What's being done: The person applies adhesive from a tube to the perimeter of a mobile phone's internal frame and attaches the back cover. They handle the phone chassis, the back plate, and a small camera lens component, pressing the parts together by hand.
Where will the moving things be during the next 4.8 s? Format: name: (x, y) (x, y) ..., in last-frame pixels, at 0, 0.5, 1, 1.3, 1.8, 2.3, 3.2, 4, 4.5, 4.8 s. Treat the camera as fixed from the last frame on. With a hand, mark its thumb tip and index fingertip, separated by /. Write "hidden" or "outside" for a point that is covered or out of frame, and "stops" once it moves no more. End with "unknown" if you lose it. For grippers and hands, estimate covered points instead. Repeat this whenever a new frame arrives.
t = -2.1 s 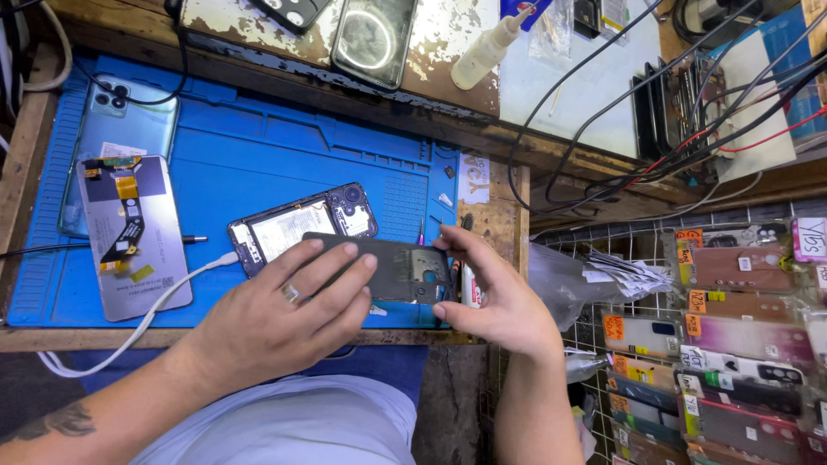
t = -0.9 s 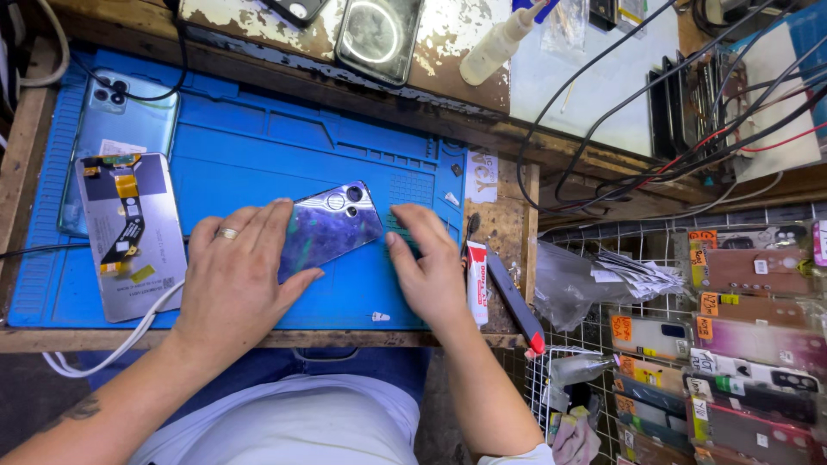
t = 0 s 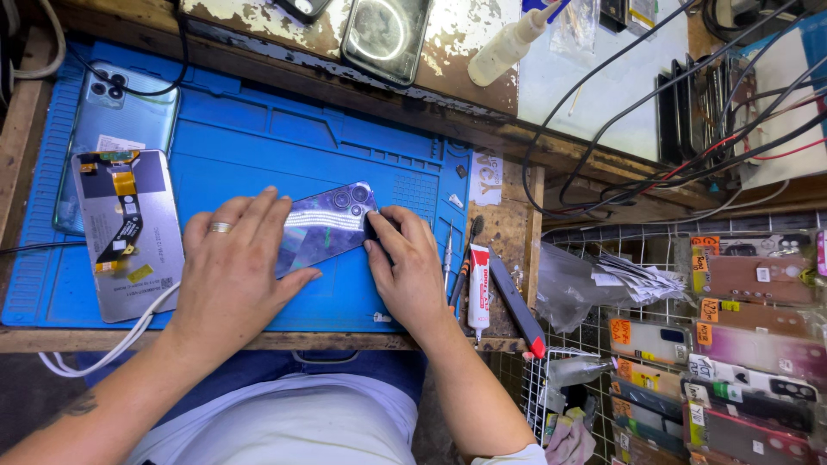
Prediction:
purple phone back cover: (308, 231) (303, 232) (301, 232) (302, 233) (294, 236) (291, 235) (302, 233) (309, 229) (317, 233) (322, 203)
black smartphone chassis with screen: hidden hidden hidden hidden hidden hidden hidden hidden (317, 234) (323, 200)
left hand: (312, 278)/(284, 202) (280, 283)/(254, 219) (282, 282)/(259, 217) (274, 279)/(253, 217) (270, 282)/(246, 220) (268, 282)/(244, 223) (271, 281)/(265, 220) (295, 272)/(283, 230) (301, 245)/(282, 209) (300, 221)/(292, 203)
right hand: (367, 245)/(371, 213) (358, 245)/(372, 214) (334, 255)/(335, 200) (332, 258)/(333, 204) (306, 261)/(302, 203) (309, 265)/(297, 209) (355, 245)/(350, 187) (370, 226)/(370, 183) (363, 203)/(360, 175) (376, 201)/(383, 183)

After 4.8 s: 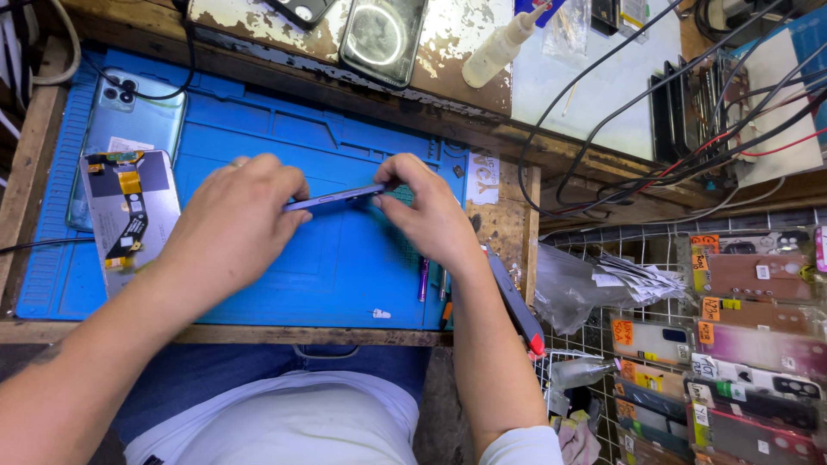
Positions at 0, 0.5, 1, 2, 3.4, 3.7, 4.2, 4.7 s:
black smartphone chassis with screen: (323, 199) (310, 230) stops
red and white adhesive tube: (469, 271) (469, 271) (479, 282) (352, 314) (343, 291) (313, 281) (323, 305) (324, 313)
pink and yellow rag: (576, 439) (576, 439) (576, 439) (576, 439) (576, 439) (576, 439) (588, 454) outside
left hand: (302, 220)/(293, 203) (291, 277)/(303, 253) (294, 275)/(287, 224) (345, 326)/(346, 278) (300, 299)/(299, 256) (276, 284)/(271, 245) (286, 291)/(274, 247) (295, 288)/(290, 246)
right hand: (376, 202)/(383, 183) (379, 259)/(379, 241) (488, 282)/(498, 280) (456, 205)/(462, 186) (594, 436)/(599, 434) outside (548, 446)/(554, 449) (612, 442)/(620, 443)

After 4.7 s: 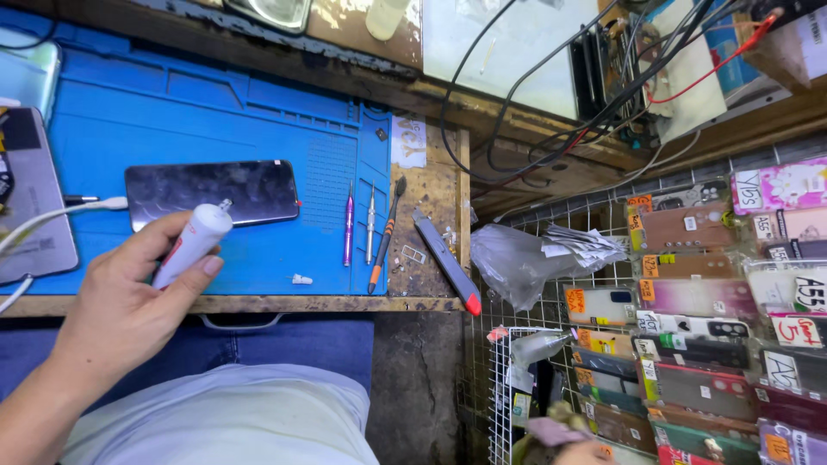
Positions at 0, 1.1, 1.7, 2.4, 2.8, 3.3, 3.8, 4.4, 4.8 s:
red and white adhesive tube: (191, 245) (249, 319) (249, 319) (196, 370) (194, 303) (206, 302) (209, 301) (234, 309) (237, 303)
pink and yellow rag: (553, 437) (223, 289) (174, 297) (125, 263) (271, 320) (253, 337) stops
left hand: (214, 263)/(207, 219) (237, 346)/(264, 289) (233, 350)/(265, 292) (198, 377)/(210, 386) (205, 325)/(244, 313) (219, 325)/(248, 301) (215, 330)/(242, 297) (246, 339)/(253, 289) (250, 330)/(254, 281)
right hand: (576, 412)/(584, 412) (333, 298)/(329, 293) (304, 321)/(304, 305) (308, 332)/(317, 322) (321, 358)/(320, 344) (364, 326)/(364, 319) (391, 330)/(385, 323) (344, 292)/(346, 277) (338, 280)/(339, 267)

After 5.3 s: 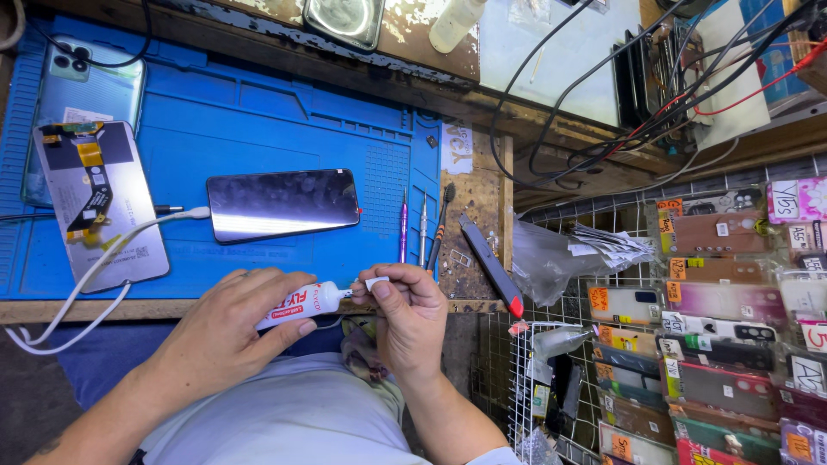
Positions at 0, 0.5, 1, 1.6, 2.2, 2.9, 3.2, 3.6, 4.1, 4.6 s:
black smartphone chassis with screen: (283, 205) (283, 205) (283, 205) (283, 205) (283, 205) (283, 205) (283, 203) (300, 189) (301, 189) (319, 197)
red and white adhesive tube: (297, 305) (297, 303) (300, 318) (310, 326) (339, 320) (413, 262) (508, 203) (489, 181) stops
small white tube cap: (376, 283) (372, 287) (352, 301) (366, 309) (382, 319) hidden hidden hidden hidden hidden
left hand: (309, 330)/(310, 284) (304, 330)/(302, 275) (311, 339)/(316, 299) (316, 352)/(324, 299) (336, 346)/(345, 296) (313, 299)/(301, 253) (251, 243)/(231, 208) (271, 226)/(254, 192) (248, 233)/(236, 182) (271, 233)/(263, 189)
right hand: (382, 286)/(382, 271) (370, 294)/(377, 283) (356, 303)/(361, 290) (353, 316)/(357, 321) (378, 328)/(381, 317) (448, 288)/(459, 266) (514, 220)/(529, 221) (488, 205)/(500, 208) (360, 222)/(361, 166) (373, 238)/(369, 165)

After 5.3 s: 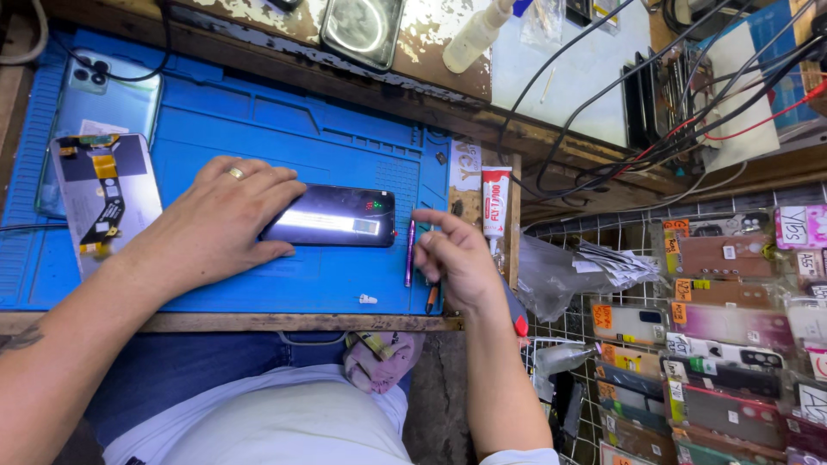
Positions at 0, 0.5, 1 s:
left hand: (286, 252)/(301, 182) (289, 253)/(310, 191) (290, 257)/(313, 194)
right hand: (425, 234)/(415, 215) (410, 244)/(396, 224) (411, 242)/(397, 223)

